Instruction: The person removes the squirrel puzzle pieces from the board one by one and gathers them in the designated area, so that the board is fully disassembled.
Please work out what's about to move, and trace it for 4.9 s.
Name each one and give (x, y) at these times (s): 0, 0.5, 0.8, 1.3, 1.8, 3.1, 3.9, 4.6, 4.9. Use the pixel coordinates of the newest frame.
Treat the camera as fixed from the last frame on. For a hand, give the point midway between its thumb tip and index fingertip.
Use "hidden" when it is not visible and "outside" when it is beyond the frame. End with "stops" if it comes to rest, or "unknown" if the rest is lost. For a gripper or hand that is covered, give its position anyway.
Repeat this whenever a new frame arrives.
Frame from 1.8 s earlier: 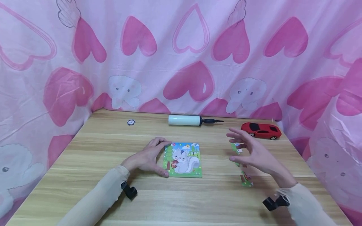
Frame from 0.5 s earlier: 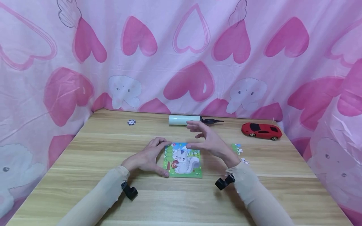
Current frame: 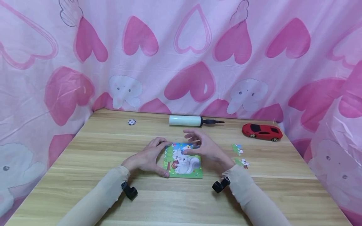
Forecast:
blue sky puzzle piece: (183, 148) (183, 148) (183, 148) (183, 148) (183, 148) (182, 149) (182, 149) (183, 148) (188, 141)
right hand: (184, 142) (182, 146) (181, 148) (179, 152) (178, 151) (178, 153) (181, 150) (182, 149) (188, 142)

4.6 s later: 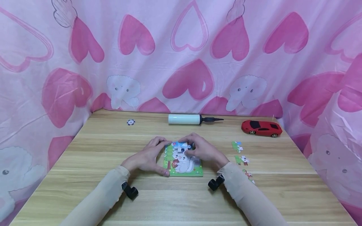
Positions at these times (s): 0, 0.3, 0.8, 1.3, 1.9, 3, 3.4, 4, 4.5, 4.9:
blue sky puzzle piece: (182, 147) (187, 140) (207, 130) (222, 132) (223, 138) (221, 145) stops
right hand: (182, 148) (187, 141) (207, 131) (223, 133) (224, 140) (222, 145) (222, 144) (219, 131) (209, 124) (194, 131)

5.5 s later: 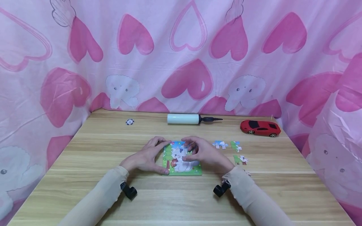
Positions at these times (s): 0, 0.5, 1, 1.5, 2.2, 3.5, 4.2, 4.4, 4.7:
squirrel face puzzle piece: (182, 155) (182, 155) (182, 155) (182, 155) (183, 155) (210, 134) (226, 141) (227, 143) (227, 147)
right hand: (182, 149) (181, 157) (181, 158) (181, 157) (183, 155) (211, 133) (228, 140) (229, 143) (229, 148)

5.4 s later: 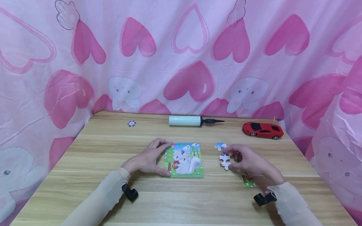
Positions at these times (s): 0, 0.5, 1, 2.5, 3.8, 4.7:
right hand: (227, 161) (227, 162) (226, 161) (196, 144) (185, 167) (183, 171)

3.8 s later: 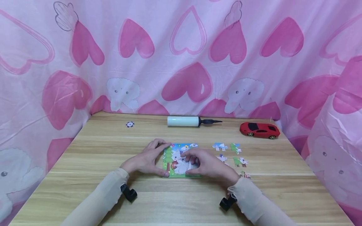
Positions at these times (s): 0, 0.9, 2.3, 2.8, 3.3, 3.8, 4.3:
squirrel body puzzle piece: (183, 169) (183, 169) (185, 167) (194, 154) (217, 143) (225, 155) (227, 172)
right hand: (183, 167) (181, 171) (183, 169) (195, 155) (216, 145) (226, 156) (227, 174)

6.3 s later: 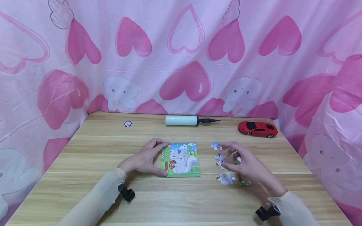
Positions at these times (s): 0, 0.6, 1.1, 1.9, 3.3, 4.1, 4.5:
right hand: (221, 156) (202, 136) (192, 135) (187, 148) (187, 155) (189, 148) (192, 143)

